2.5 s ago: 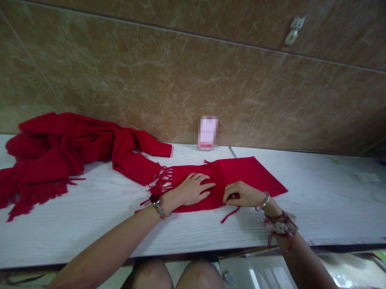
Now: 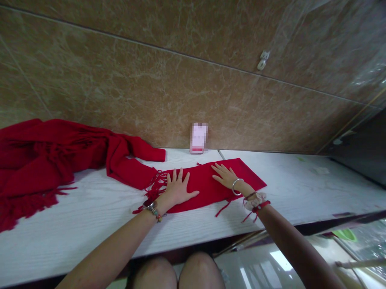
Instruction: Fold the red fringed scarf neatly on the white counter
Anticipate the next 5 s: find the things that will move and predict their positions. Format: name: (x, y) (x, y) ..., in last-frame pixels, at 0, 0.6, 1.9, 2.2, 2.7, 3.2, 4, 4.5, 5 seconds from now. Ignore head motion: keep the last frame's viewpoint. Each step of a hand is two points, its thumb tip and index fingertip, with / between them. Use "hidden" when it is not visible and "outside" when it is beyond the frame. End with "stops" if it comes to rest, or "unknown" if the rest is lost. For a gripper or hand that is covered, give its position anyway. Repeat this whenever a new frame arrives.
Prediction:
red fringed scarf: (204, 185) (204, 186) (203, 185) (204, 185) (204, 183) (204, 182) (215, 176) (233, 173) (235, 175)
right hand: (213, 176)/(211, 167) (207, 175)/(204, 166) (219, 202)/(207, 194) (211, 198)/(206, 198) (205, 195)/(205, 197) (192, 201)/(194, 204) (195, 187)/(192, 186) (258, 173)/(249, 166) (261, 176)/(255, 171)

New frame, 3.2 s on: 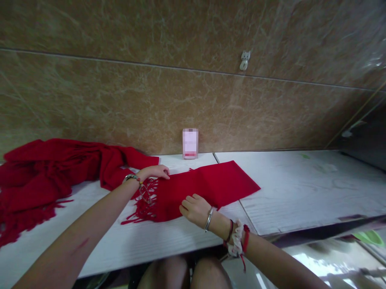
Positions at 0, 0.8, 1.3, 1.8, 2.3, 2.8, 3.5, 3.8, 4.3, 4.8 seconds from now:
red fringed scarf: (194, 188) (203, 183) (222, 178) (226, 180) (225, 181) (225, 181) (223, 182) (222, 181) (224, 179) (224, 179)
left hand: (168, 180)/(167, 179) (171, 161)/(168, 163) (223, 146)/(219, 144) (226, 152)/(225, 153) (204, 170)/(205, 165) (202, 172)/(208, 165) (200, 167)/(202, 168) (200, 167)/(202, 167) (199, 167)/(199, 169) (205, 185)/(213, 180)
right hand: (181, 209)/(183, 212) (181, 195)/(179, 194) (245, 177)/(237, 170) (253, 180)/(246, 174) (252, 174)/(248, 170) (262, 178)/(256, 168) (240, 163)/(239, 157) (227, 182)/(220, 174) (217, 198)/(215, 200) (220, 202)/(211, 195)

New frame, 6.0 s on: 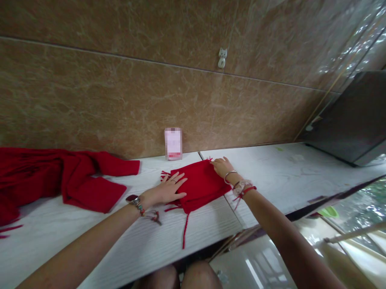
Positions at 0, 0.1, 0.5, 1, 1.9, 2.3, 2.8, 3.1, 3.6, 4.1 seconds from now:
red fringed scarf: (199, 185) (195, 184) (168, 192) (172, 192) (172, 189) (169, 189) stops
left hand: (185, 195)/(186, 180) (177, 196)/(181, 181) (155, 184)/(157, 184) (168, 191)/(166, 176) (175, 212)/(174, 191) (166, 210)/(174, 198) (159, 204)/(161, 201) (159, 205)/(159, 201) (158, 202)/(160, 199) (161, 200)/(163, 197)
right hand: (215, 167)/(210, 167) (224, 166)/(218, 166) (180, 171)/(176, 164) (196, 168)/(191, 163) (192, 201)/(182, 197) (190, 198)/(176, 197) (191, 188)/(183, 192) (190, 186)/(186, 190) (188, 186)/(187, 188) (187, 184)/(189, 186)

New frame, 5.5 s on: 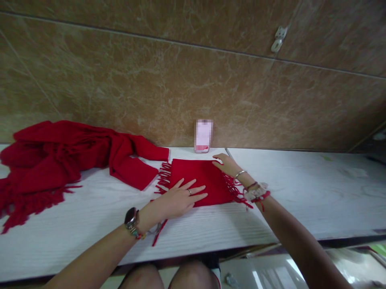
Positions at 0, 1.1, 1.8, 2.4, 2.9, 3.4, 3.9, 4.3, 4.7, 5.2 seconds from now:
red fringed scarf: (198, 181) (196, 183) (198, 183) (202, 181) (206, 182) (207, 182) (203, 182) (198, 184) stops
left hand: (194, 204)/(208, 196) (187, 189)/(185, 175) (182, 180)/(182, 168) (184, 179)/(186, 169) (186, 190)/(192, 180) (186, 193)/(194, 179) (172, 179)/(183, 179) (176, 174)/(182, 170) (178, 177)/(181, 168) (176, 175)/(176, 165)
right hand: (214, 163)/(211, 160) (196, 180)/(192, 170) (213, 170)/(210, 160) (209, 179)/(205, 167) (219, 168)/(217, 163) (215, 173)/(216, 164) (217, 176)/(216, 175) (218, 166)/(216, 168) (209, 178)/(207, 166) (212, 169)/(209, 159)

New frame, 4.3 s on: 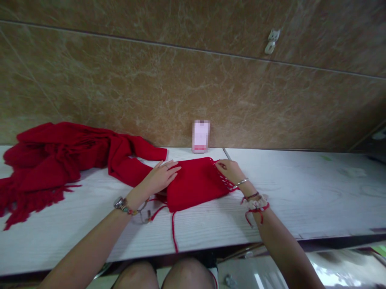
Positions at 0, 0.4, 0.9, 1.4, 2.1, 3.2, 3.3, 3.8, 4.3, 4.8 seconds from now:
red fringed scarf: (195, 183) (194, 183) (194, 182) (196, 182) (212, 175) (220, 180) (220, 182) (214, 181) (199, 188) (190, 190)
left hand: (173, 174)/(180, 170) (175, 177)/(178, 168) (174, 175)/(174, 165) (173, 174)/(172, 161) (178, 181)/(180, 171) (174, 175)/(172, 155) (176, 178)/(171, 157) (158, 170)/(157, 145) (118, 179)/(123, 157) (130, 185)/(129, 171)
right hand: (215, 166)/(213, 168) (206, 177)/(204, 165) (209, 169)/(206, 159) (206, 161)/(204, 160) (246, 139)/(246, 144) (214, 174)/(211, 163) (213, 174)/(211, 163) (214, 178)/(212, 166) (207, 191)/(203, 176) (199, 195)/(195, 180)

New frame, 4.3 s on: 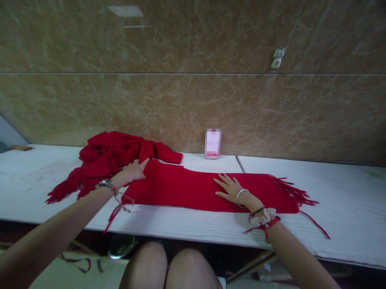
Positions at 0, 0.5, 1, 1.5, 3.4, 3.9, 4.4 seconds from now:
red fringed scarf: (208, 190) (200, 191) (190, 187) (186, 189) (183, 186) stops
left hand: (144, 174)/(149, 158) (151, 180)/(152, 169) (147, 176)/(150, 167) (184, 175)/(183, 167) (192, 190)/(198, 180) stops
right hand: (215, 193)/(213, 180) (208, 196)/(205, 183) (213, 191)/(211, 179) (239, 180)/(237, 173) unknown

